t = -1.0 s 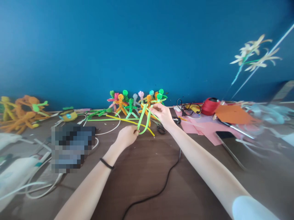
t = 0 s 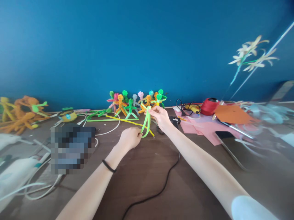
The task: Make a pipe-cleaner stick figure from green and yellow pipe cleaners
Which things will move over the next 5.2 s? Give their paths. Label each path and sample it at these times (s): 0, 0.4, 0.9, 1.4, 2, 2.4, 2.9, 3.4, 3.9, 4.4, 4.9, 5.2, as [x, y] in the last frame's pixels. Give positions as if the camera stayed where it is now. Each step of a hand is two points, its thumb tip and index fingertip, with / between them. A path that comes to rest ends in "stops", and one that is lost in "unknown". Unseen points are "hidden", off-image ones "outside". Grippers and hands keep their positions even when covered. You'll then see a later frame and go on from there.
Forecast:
light green pipe cleaner bunch: [145, 125] [146, 126] [145, 125] [141, 131] [138, 133] [135, 133] [138, 134] [140, 131] [147, 119] [150, 116] stops
left hand: [140, 134]/[140, 139] [140, 135]/[140, 140] [141, 133]/[143, 135] [141, 119]/[146, 122] [140, 120]/[142, 126] [140, 121]/[140, 128] [142, 121]/[143, 128] [143, 121]/[143, 130] [144, 123]/[145, 131] stops
right hand: [148, 110]/[152, 113] [147, 112]/[152, 112] [147, 111]/[149, 107] [142, 117]/[142, 113] [141, 118]/[137, 113] [139, 119]/[133, 113] [140, 117]/[136, 117] [143, 113]/[140, 116] [151, 105]/[149, 107] [156, 102]/[154, 103] [160, 99]/[158, 101] [160, 99]/[158, 100]

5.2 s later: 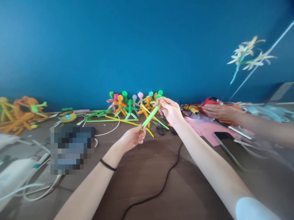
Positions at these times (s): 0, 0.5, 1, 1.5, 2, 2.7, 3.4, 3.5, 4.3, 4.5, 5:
light green pipe cleaner bunch: [151, 116] [158, 114] [155, 117] [154, 116] [155, 118] [155, 122] [156, 120] [156, 119] [156, 121] [156, 119] [146, 113]
left hand: [143, 125]/[144, 131] [145, 123]/[154, 131] [149, 128]/[148, 134] [147, 128]/[146, 133] [149, 127]/[155, 129] [152, 137]/[158, 137] [152, 131]/[155, 139] [152, 131]/[158, 137] [153, 136]/[154, 140] [151, 132]/[154, 135] [137, 120]/[134, 122]
right hand: [160, 100]/[157, 101] [169, 94]/[166, 97] [163, 98]/[161, 100] [163, 98]/[161, 100] [161, 100]/[159, 101] [159, 102]/[156, 104] [161, 100]/[159, 102] [162, 98]/[160, 100] [162, 99]/[161, 101] [163, 99]/[161, 100] [158, 106]/[157, 106]

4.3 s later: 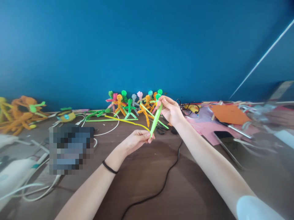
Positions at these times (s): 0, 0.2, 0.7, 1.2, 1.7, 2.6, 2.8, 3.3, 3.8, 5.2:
light green pipe cleaner bunch: [156, 120] [155, 119] [146, 112] [147, 129] [147, 133] [149, 138] [146, 136] [149, 133] [143, 133] [144, 130]
left hand: [152, 135]/[154, 139] [151, 131]/[153, 134] [136, 119]/[133, 122] [135, 117]/[133, 121] [142, 120]/[137, 126] [142, 122]/[141, 125] [144, 121]/[142, 125] [144, 119]/[142, 122] [141, 118]/[141, 120] [139, 118]/[135, 122]
right hand: [162, 98]/[160, 100] [163, 98]/[161, 99] [158, 105]/[157, 105] [145, 124]/[145, 127] [142, 125]/[144, 127] [143, 125]/[144, 124] [144, 126]/[144, 123] [145, 123]/[145, 119] [142, 119]/[144, 116] [137, 118]/[141, 116]

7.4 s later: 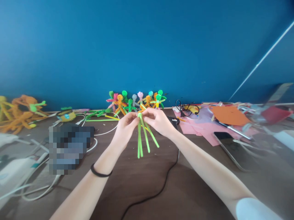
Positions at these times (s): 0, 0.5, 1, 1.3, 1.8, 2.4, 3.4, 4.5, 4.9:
light green pipe cleaner bunch: [143, 132] [142, 130] [141, 129] [146, 131] [145, 132] [143, 127] [147, 130] [137, 115] [135, 123]
left hand: [141, 118]/[141, 118] [139, 118]/[138, 119] [137, 118]/[138, 118] [137, 117]/[139, 117] [140, 118]/[137, 120] [138, 121]/[136, 122] [138, 120]/[138, 118] [139, 118]/[137, 123] [138, 116]/[135, 121]

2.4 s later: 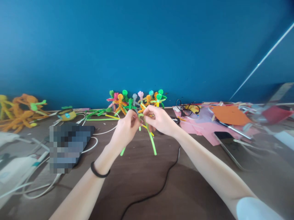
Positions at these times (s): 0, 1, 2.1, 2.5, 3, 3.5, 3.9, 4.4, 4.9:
light green pipe cleaner bunch: [144, 126] [148, 129] [138, 114] [136, 122] [137, 122] [140, 126] [144, 125] [139, 126] [143, 127]
left hand: [139, 120]/[137, 121] [139, 119]/[139, 117] [139, 117]/[138, 122] [139, 115]/[136, 120] [139, 116]/[137, 121] [137, 117]/[137, 119] [140, 121]/[143, 113] [139, 118]/[143, 115] [139, 118]/[143, 119]
right hand: [145, 119]/[145, 118] [143, 116]/[143, 116] [144, 120]/[145, 122] [143, 121]/[143, 124] [142, 122]/[143, 123] [141, 123]/[140, 124] [142, 118]/[143, 119] [142, 117]/[143, 117] [145, 118]/[144, 119]

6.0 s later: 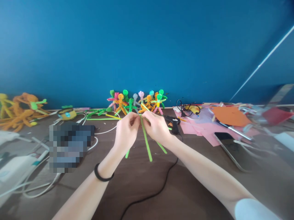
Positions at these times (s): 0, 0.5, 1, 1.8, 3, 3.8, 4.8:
light green pipe cleaner bunch: [144, 130] [136, 129] [138, 130] [141, 139] [135, 123] [137, 135] [127, 128]
left hand: [140, 118]/[141, 122] [135, 115]/[138, 116] [139, 116]/[140, 119] [149, 125]/[149, 130] [144, 122]/[146, 124] [148, 124]/[146, 130] [134, 117]/[134, 122]
right hand: [144, 118]/[144, 124] [139, 122]/[133, 116] [142, 116]/[136, 115] [142, 119]/[146, 121] [144, 115]/[151, 120] [145, 117]/[150, 123] [146, 117]/[151, 123]

